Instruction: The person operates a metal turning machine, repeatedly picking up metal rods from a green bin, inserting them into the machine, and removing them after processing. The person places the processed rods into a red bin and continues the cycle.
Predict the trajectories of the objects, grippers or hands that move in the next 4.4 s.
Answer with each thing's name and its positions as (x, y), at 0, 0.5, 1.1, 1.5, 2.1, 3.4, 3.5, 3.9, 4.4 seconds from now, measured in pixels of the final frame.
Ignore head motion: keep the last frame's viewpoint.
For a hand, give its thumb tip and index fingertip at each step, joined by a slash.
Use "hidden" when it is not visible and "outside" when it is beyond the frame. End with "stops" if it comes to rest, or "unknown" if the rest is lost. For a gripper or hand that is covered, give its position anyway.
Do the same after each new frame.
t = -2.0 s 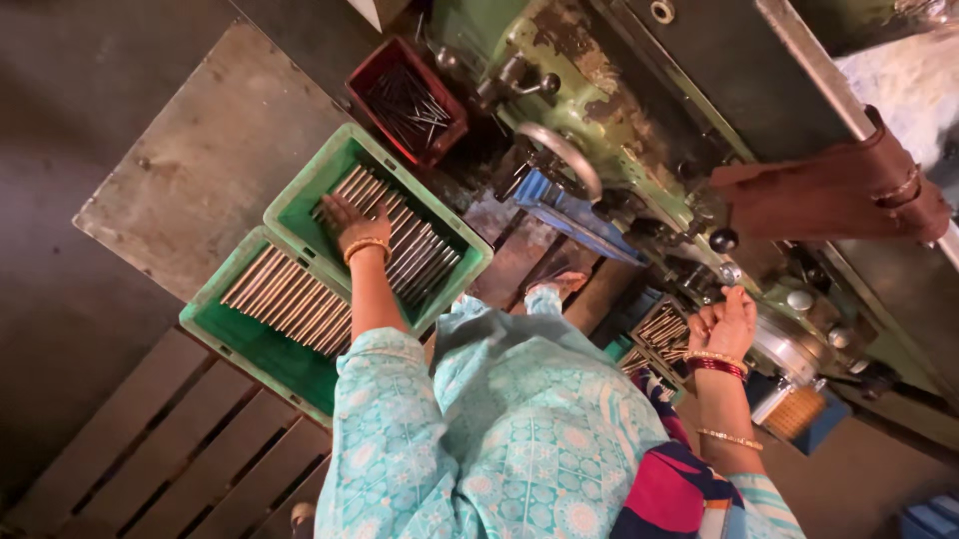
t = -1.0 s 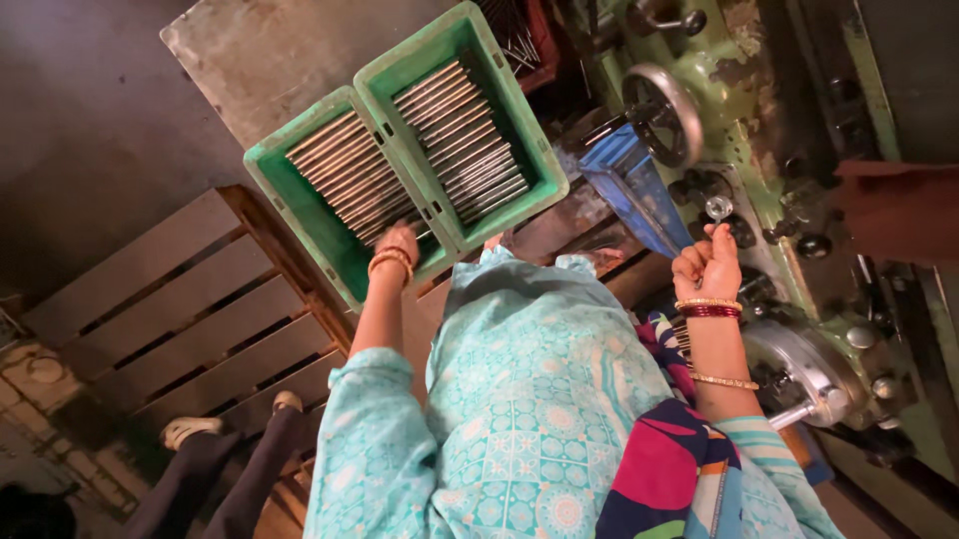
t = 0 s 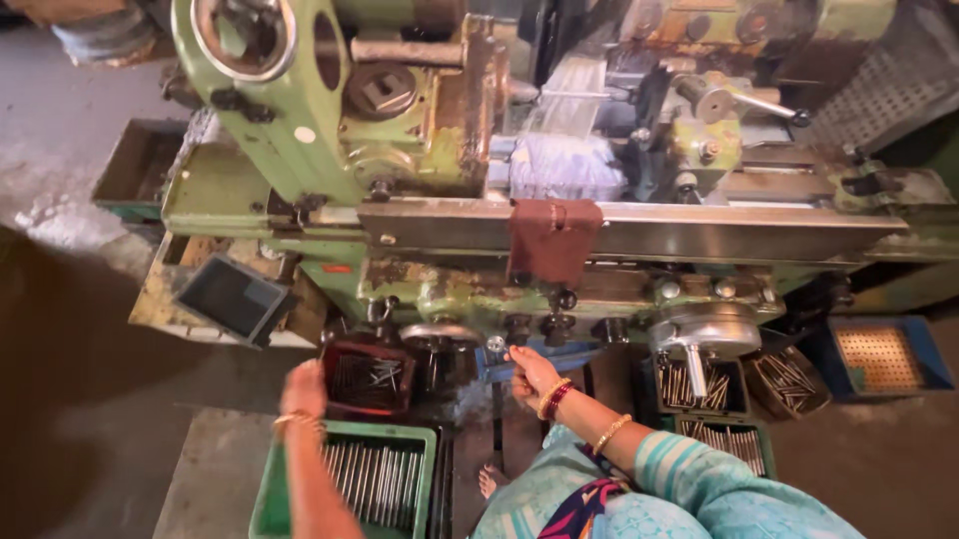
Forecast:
tailstock lever with black knob: (761, 105) (761, 105) (761, 105) (761, 105) (761, 105) (777, 126) (779, 124) (776, 123) (802, 100)
small steel hex key: (509, 353) (524, 359) (547, 331) (624, 264) (775, 132) hidden hidden hidden (937, 171)
steel drive dog clamp: (496, 346) (514, 350) (535, 328) (565, 325) hidden (546, 120) stops
steel rod: (471, 462) (501, 397) (500, 343) (498, 301) hidden (584, 129) (585, 129) (584, 118) (588, 119)
steel rod: (569, 94) (569, 94) (569, 94) (569, 94) (569, 94) (588, 149) (588, 148) (586, 138) (580, 139)
left hand: (318, 363)/(317, 339) (516, 354)/(518, 334) (550, 338)/(545, 327) (579, 307)/(563, 310) (572, 50)/(570, 81) (556, 99)/(559, 109) (556, 95)/(559, 105) (553, 88)/(560, 93) (549, 93)/(562, 101)
right hand: (512, 343)/(510, 354) (529, 357)/(526, 366) (553, 326)/(555, 342) (564, 311)/(578, 348) (766, 136)/(772, 127) (817, 144)/(813, 139) (818, 142)/(813, 139) (805, 150)/(801, 149) (943, 158)/(940, 139)

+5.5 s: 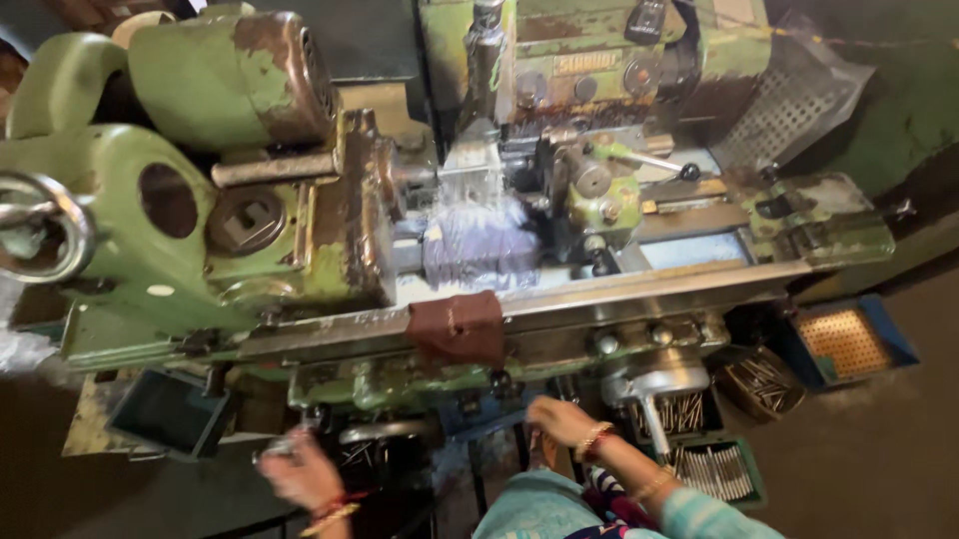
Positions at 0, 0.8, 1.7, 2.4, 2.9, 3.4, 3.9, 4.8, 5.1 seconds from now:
small steel hex key: hidden hidden (550, 390) (528, 383) (473, 433) (465, 430) (500, 460) hidden hidden
steel drive dog clamp: (280, 446) (412, 452) (545, 378) (523, 372) (462, 423) (452, 420) (481, 456) (448, 488) (421, 466)
steel rod: hidden (366, 439) outside hidden hidden hidden hidden hidden hidden
steel rod: hidden hidden hidden outside outside (423, 472) (461, 513) hidden hidden
left hand: (298, 427)/(278, 447) (419, 447)/(395, 440) outside outside outside (423, 438)/(419, 412) (475, 462)/(480, 446) (453, 472)/(432, 483) (455, 443)/(430, 457)
right hand: (530, 412)/(530, 411) (429, 440)/(427, 454) (554, 386)/(553, 394) (532, 379)/(533, 388) (471, 429)/(483, 433) (465, 417)/(461, 432) (503, 457)/(506, 449) (463, 479)/(459, 521) (518, 462)/(511, 468)

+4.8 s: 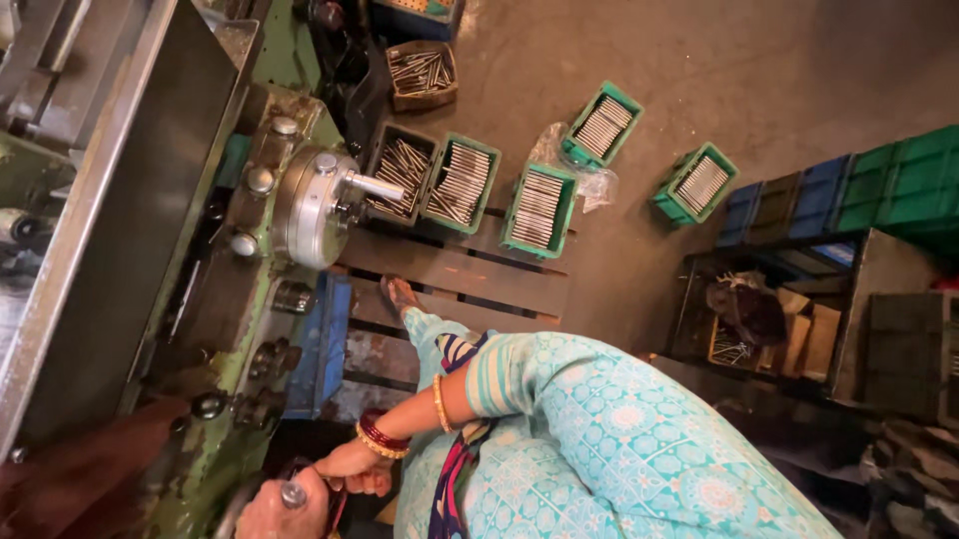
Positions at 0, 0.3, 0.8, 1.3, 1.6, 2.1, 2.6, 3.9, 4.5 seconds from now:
small steel hex key: hidden hidden (300, 333) (125, 302) outside hidden hidden hidden hidden
steel drive dog clamp: (294, 494) (255, 523) outside outside hidden hidden hidden hidden hidden
left hand: (291, 472)/(286, 505) (253, 469)/(251, 507) (216, 516)/outside (46, 535)/outside outside outside outside outside outside
right hand: (288, 479)/(326, 497) (311, 401)/(317, 406) (307, 338)/(314, 340) (139, 310)/(143, 304) outside outside outside outside outside

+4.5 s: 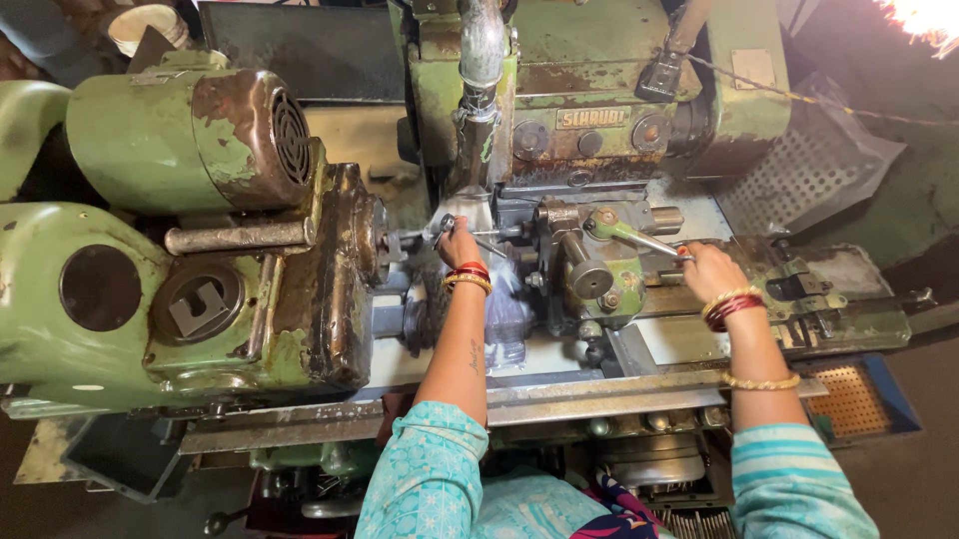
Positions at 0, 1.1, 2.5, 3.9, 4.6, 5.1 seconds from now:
steel drive dog clamp: (447, 225) hidden hidden (394, 522) outside (416, 505)
steel rod: (491, 249) (477, 264) hidden hidden outside outside
steel rod: (485, 232) (468, 242) (464, 235) hidden hidden hidden
left hand: (458, 211)/(459, 219) (436, 218)/(434, 226) (503, 254)/(496, 256) (403, 531)/(384, 519) outside outside
right hand: (688, 259)/(685, 250) (694, 253)/(693, 247) (908, 361)/(896, 358) (412, 508)/(411, 515) outside (430, 514)/(434, 518)

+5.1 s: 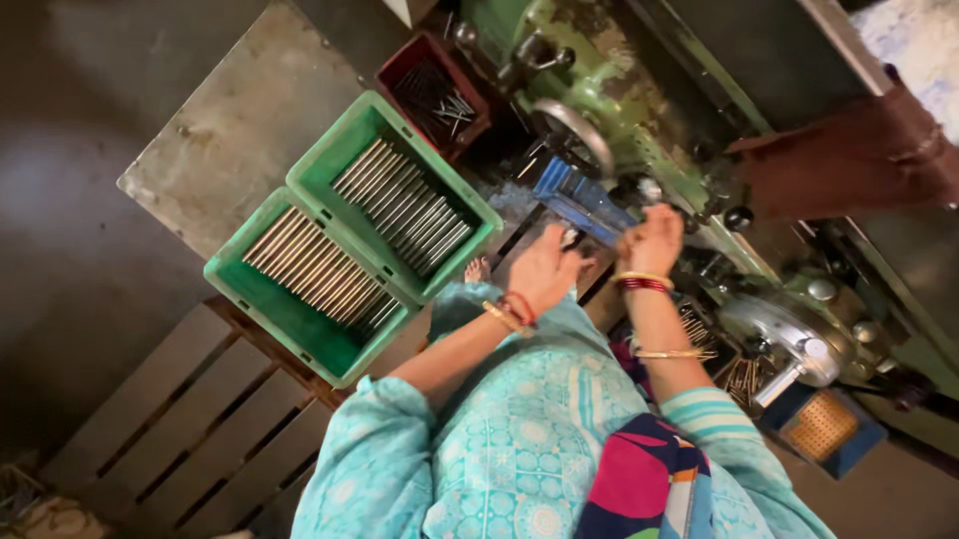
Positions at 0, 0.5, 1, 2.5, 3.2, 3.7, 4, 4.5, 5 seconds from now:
small steel hex key: (653, 208) (701, 252) (678, 228) (647, 170) (670, 173) (678, 204) (796, 213) outside outside
steel drive dog clamp: (649, 190) (701, 234) (675, 212) (643, 149) (665, 156) (686, 203) (645, 262) (715, 275) outside
steel rod: (569, 240) (450, 235) hidden hidden hidden hidden hidden hidden hidden
steel rod: hidden hidden (386, 314) (568, 187) (608, 217) (622, 210) (632, 205) (727, 203) outside
left hand: (572, 250)/(565, 231) (442, 233)/(449, 233) (364, 340)/(361, 346) (613, 155)/(621, 115) (657, 174)/(664, 152) (703, 226)/(717, 207) (685, 282)/(686, 263) (774, 309)/(753, 282) outside
right hand: (653, 208)/(652, 213) (710, 251)/(695, 257) (687, 229)/(673, 235) (657, 168)/(642, 180) (679, 177)/(666, 189) (693, 202)/(677, 225) (644, 254)/(629, 273) (709, 255)/(672, 281) outside

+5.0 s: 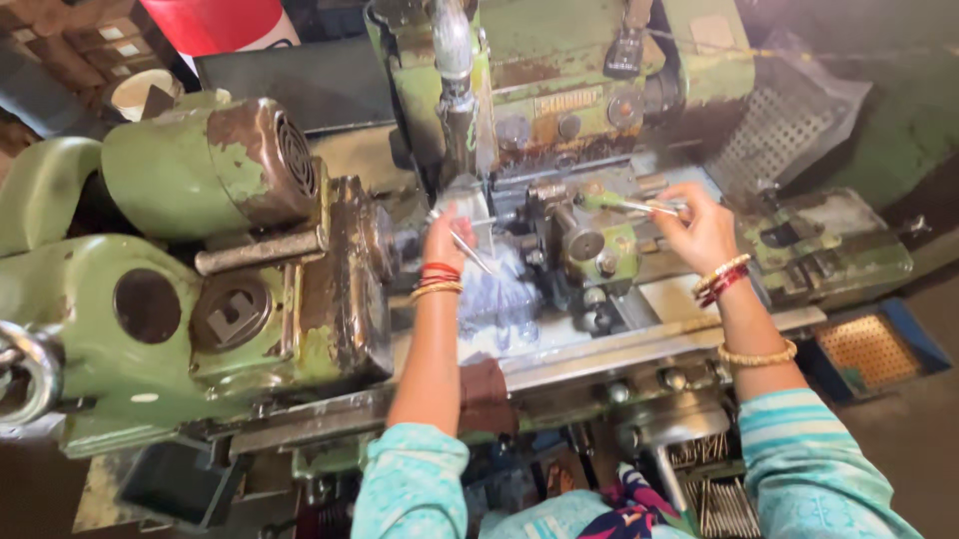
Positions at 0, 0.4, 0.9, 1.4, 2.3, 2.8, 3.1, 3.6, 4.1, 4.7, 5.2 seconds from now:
small steel hex key: (668, 208) hidden hidden hidden hidden hidden hidden hidden hidden hidden (424, 498)
steel drive dog clamp: (439, 219) hidden hidden hidden (434, 225) (436, 236) (432, 232) (428, 235) (425, 231) hidden hidden
steel drive dog clamp: (445, 235) (456, 226) (449, 224) (447, 222) hidden hidden hidden hidden hidden (209, 497) (401, 522)
steel rod: hidden hidden hidden hidden (475, 229) (483, 252) (481, 246) (477, 246) hidden hidden outside
steel rod: (472, 253) (488, 220) (485, 222) (482, 221) (482, 220) (470, 233) (470, 227) (471, 226) (464, 222) (464, 222) hidden
left hand: (447, 199)/(458, 208) (458, 208)/(466, 216) (452, 208)/(460, 215) (453, 210)/(459, 212) (440, 205)/(450, 208) (433, 216)/(442, 217) (431, 210)/(444, 212) (425, 215)/(440, 211) (513, 227)/(492, 232) (216, 491)/(207, 486) (409, 519)/(388, 514)
right hand: (660, 216)/(669, 206) (677, 208)/(671, 205) (675, 215)/(675, 209) (682, 218)/(676, 210) (673, 228)/(681, 230) (686, 217)/(683, 208) (684, 208)/(679, 204) (703, 222)/(693, 199) (763, 341)/(758, 355) (632, 430)/(636, 414) (431, 494)/(434, 499)

